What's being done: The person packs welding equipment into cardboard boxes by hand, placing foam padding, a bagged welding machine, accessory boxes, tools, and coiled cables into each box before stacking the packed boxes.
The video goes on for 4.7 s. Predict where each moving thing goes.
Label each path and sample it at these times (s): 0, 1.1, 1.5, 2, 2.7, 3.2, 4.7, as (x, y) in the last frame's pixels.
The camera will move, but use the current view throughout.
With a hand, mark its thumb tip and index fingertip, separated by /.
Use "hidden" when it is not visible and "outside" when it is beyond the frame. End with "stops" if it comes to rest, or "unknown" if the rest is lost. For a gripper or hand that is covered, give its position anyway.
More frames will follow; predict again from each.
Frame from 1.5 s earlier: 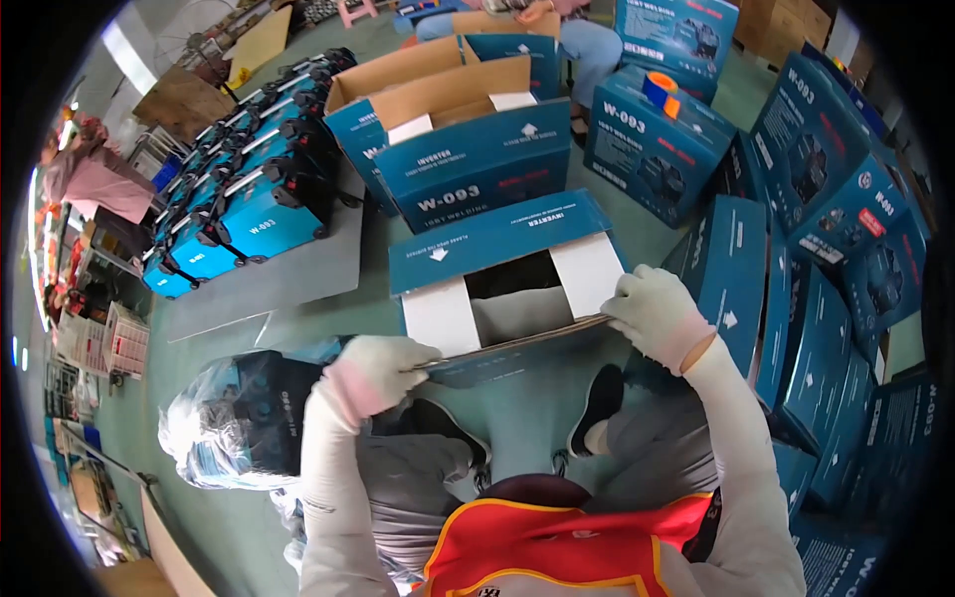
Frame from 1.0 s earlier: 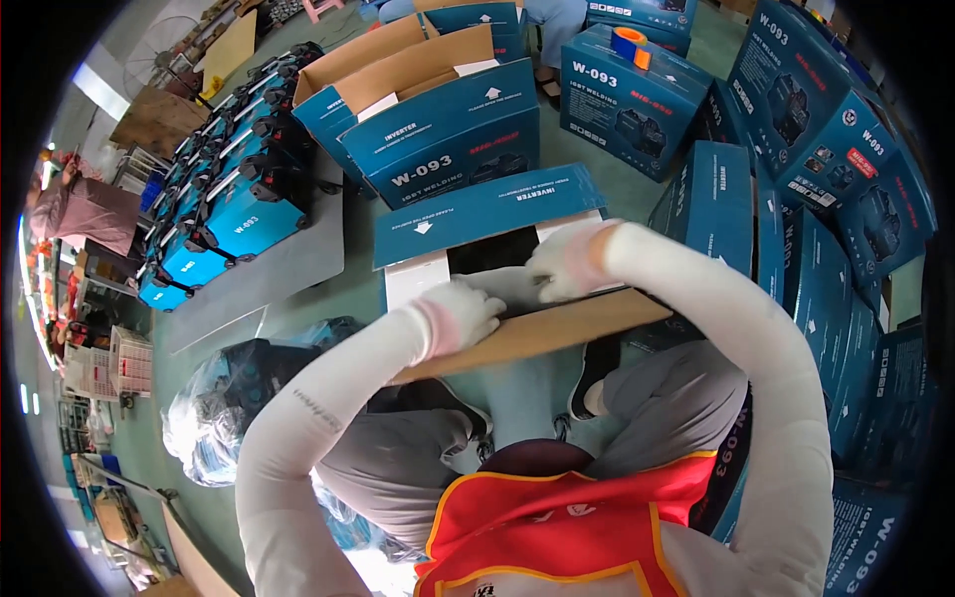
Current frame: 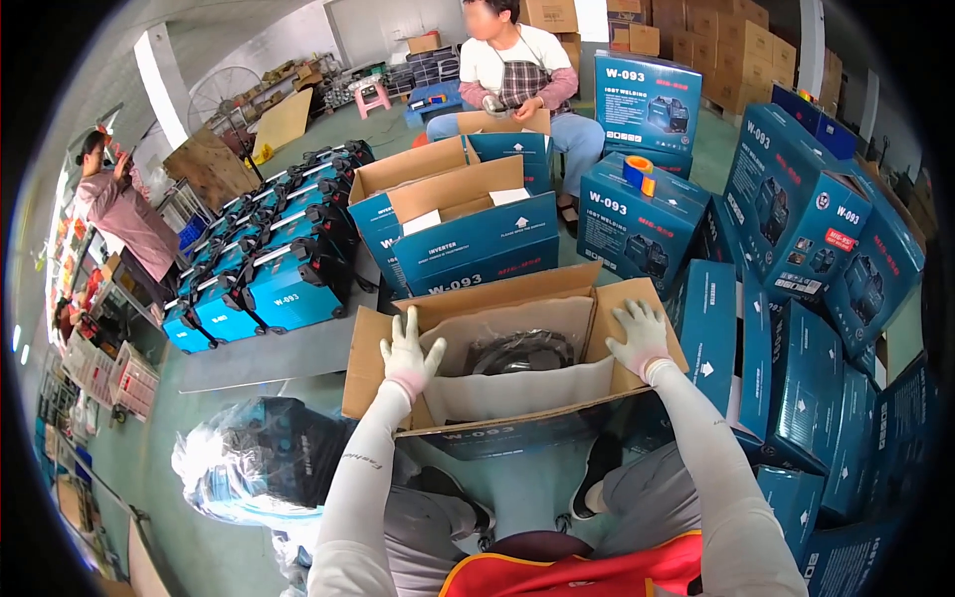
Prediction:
teal W-093 cardboard box: (515, 358) (506, 370) (512, 390) (511, 396) (513, 403) (505, 408) (512, 398)
white foam padding sheet: (515, 381) (507, 390) (511, 423) (511, 419) (503, 431) (498, 434) (542, 407)
bagged coil of black cable: (519, 354) (519, 354) (519, 354) (519, 354) (512, 408) (504, 421) (659, 207)
left hand: (448, 348)/(418, 312) (462, 372)/(449, 329) (486, 462)/(492, 421) (489, 490)/(500, 430) (496, 492)/(503, 442) (511, 464)/(506, 447) (503, 483)/(500, 427)
right hand: (610, 345)/(617, 309) (558, 358)/(556, 341) (555, 462)/(539, 421) (555, 472)/(535, 420) (528, 351)/(528, 340) (478, 384)/(475, 378) (705, 148)/(699, 127)

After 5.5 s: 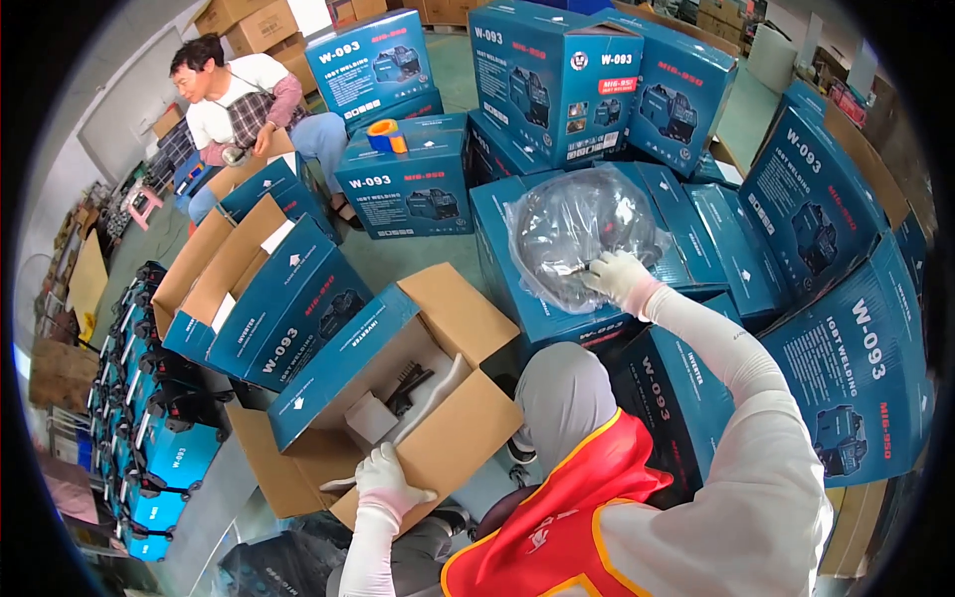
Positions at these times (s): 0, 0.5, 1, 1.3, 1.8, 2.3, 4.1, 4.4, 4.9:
teal W-093 cardboard box: (385, 400) (383, 415) (381, 426) (379, 417) (379, 412) (379, 407) (381, 405) (374, 406) (380, 397)
white foam padding sheet: (410, 403) (406, 421) (390, 447) (383, 440) (388, 439) (395, 421) (392, 435) (383, 425) (392, 410)
bagged coil of black cable: (582, 236) (566, 254) stops
small white accessory box: (370, 418) (370, 418) (375, 432) (389, 435) (382, 385) (594, 220) (595, 250) stops
black hand tool: (407, 388) (407, 388) (407, 388) (407, 388) (407, 388) (407, 388) (452, 211) (574, 125) (566, 204)
left hand: (431, 499)/(389, 456) (441, 494)/(396, 455) (431, 472)/(409, 454) (426, 462)/(411, 446) (450, 496)/(410, 441) (436, 495)/(397, 441) (453, 485)/(429, 432) (437, 486)/(406, 437) (438, 492)/(399, 436)
right hand: (600, 284)/(589, 280) (472, 352)/(466, 345) (365, 381)/(354, 384) (377, 408)/(372, 406) (417, 380)/(394, 343) (613, 232)/(606, 194) (485, 232)/(444, 197) (575, 149)/(566, 108) (565, 195)/(554, 191)

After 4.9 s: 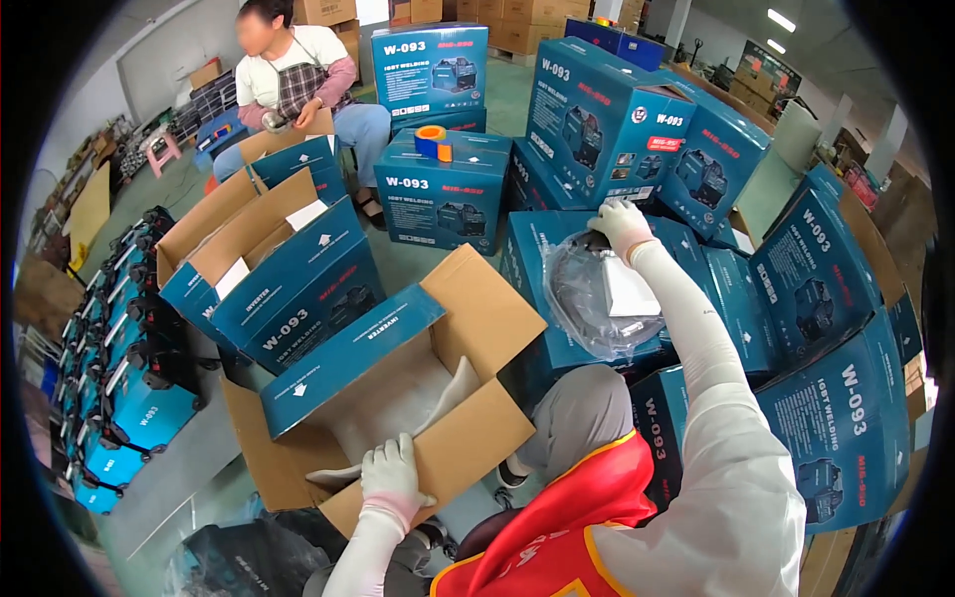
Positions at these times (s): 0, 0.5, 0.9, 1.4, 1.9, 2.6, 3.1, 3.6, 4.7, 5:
teal W-093 cardboard box: (385, 396) (377, 403) (379, 408) (370, 408) (397, 421) (404, 433) (385, 409) (364, 395) (362, 406) (363, 409)
white foam padding sheet: (395, 410) (380, 416) (375, 418) (372, 419) (392, 432) (384, 443) (384, 420) (355, 409) (345, 406) (345, 404)
left hand: (430, 501)/(399, 439) (425, 489)/(390, 431) (376, 507)/(339, 469) (361, 513)/(342, 488) (401, 514)/(371, 492) (414, 516)/(414, 498) (407, 503)/(386, 455) (400, 484)/(392, 445) (353, 470)/(347, 455) (368, 458)/(358, 441)
right hand: (599, 231)/(589, 225) (563, 238)/(536, 228) (466, 431)/(431, 392) (481, 418)/(462, 398) (466, 440)/(445, 424) (442, 403)/(422, 401) (438, 422)/(419, 407) (372, 343)/(329, 305) (448, 410)/(435, 396) (453, 383)/(433, 374)

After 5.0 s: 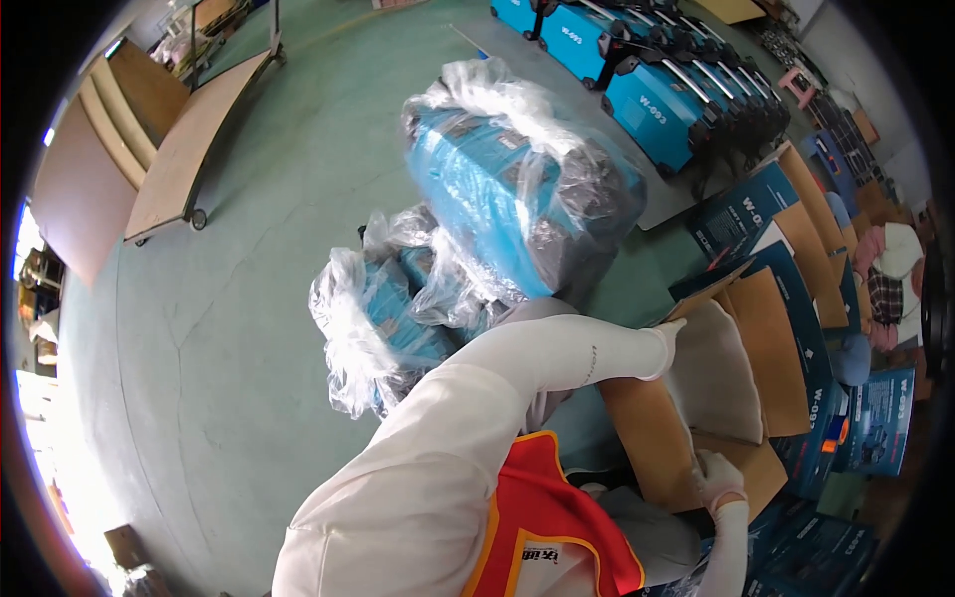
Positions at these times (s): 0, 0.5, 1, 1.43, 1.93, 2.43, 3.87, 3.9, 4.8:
white foam padding sheet: (709, 373) (717, 391) (713, 369) (697, 374) (708, 387) (707, 379) (736, 381) stops
bagged teal welding machine: (522, 182) (522, 182) (522, 182) (522, 182) (522, 182) (522, 182) (510, 190) (511, 191) (477, 236)
left hand: (644, 372)/(653, 359) (674, 377)/(686, 355) (669, 314)/(673, 259) (648, 324)/(647, 271) (656, 393)/(673, 367) (625, 383)/(640, 375) (501, 281)/(494, 295) (499, 283)/(492, 298) (474, 283)/(490, 267)
right hand: (699, 468)/(705, 448) (736, 347)/(734, 328) (677, 329)/(691, 309) (650, 442)/(664, 412) (648, 443)/(665, 413) (650, 439)/(667, 414) (521, 135)/(539, 118) (522, 137)/(541, 120) (514, 390)/(532, 333)

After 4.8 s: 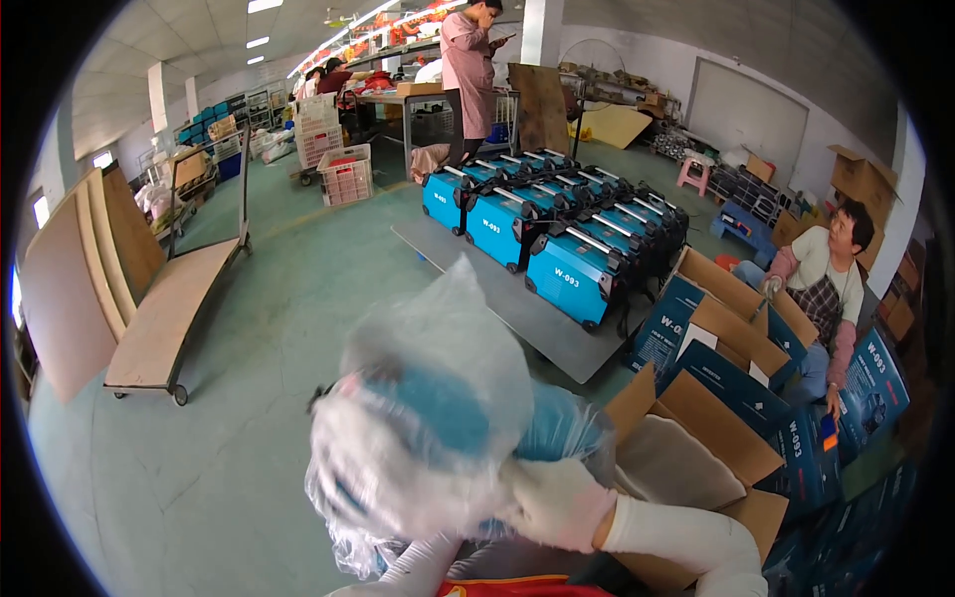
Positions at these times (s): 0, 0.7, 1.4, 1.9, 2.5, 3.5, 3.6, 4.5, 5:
white foam padding sheet: (676, 466) (676, 466) (676, 466) (676, 466) (676, 466) (676, 466) (676, 466) (748, 506) (727, 487)
bagged teal welding machine: (448, 418) (674, 366) (705, 441) (705, 461) (686, 495) (661, 536) (663, 536) (699, 538) (702, 522)
left hand: (450, 456)/(461, 441) (519, 560)/(536, 559) (535, 573)/(548, 574) (498, 592)/(512, 594) (508, 521)/(518, 526) (652, 458)/(635, 455) (656, 455)/(640, 458) (715, 487)/(706, 492) (706, 492)/(697, 484)
right hand: (494, 510)/(497, 471) (785, 463)/(810, 436) (753, 476)/(762, 451) (746, 496)/(754, 486) (703, 555)/(708, 545) outside/(664, 583) outside/(661, 586) (647, 584)/(658, 569) (676, 556)/(681, 543)

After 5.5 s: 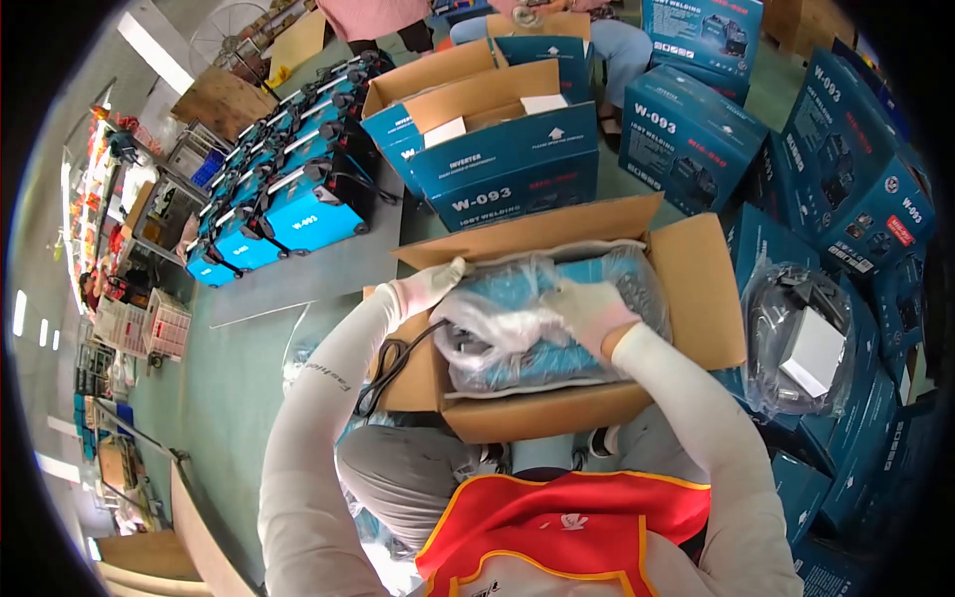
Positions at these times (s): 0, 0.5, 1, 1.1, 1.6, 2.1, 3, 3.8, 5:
bagged teal welding machine: (549, 325) (550, 310) (554, 301) (557, 300) (553, 299) (549, 305) (554, 303) (573, 293) (560, 298)
left hand: (472, 259)/(479, 269) (414, 324)/(379, 297) (420, 353)/(407, 323) (423, 342)/(413, 308) (460, 286)/(475, 275) (498, 337)/(496, 316) (504, 330)/(506, 315) (516, 312)/(521, 278) (501, 340)/(491, 329)
right hand: (569, 309)/(553, 304) (565, 302)/(558, 295) (514, 315)/(498, 300) (510, 311)/(499, 300) (520, 337)/(508, 321) (561, 292)/(559, 287) (565, 342)/(565, 334) (531, 311)/(526, 304) (802, 352)/(818, 352)

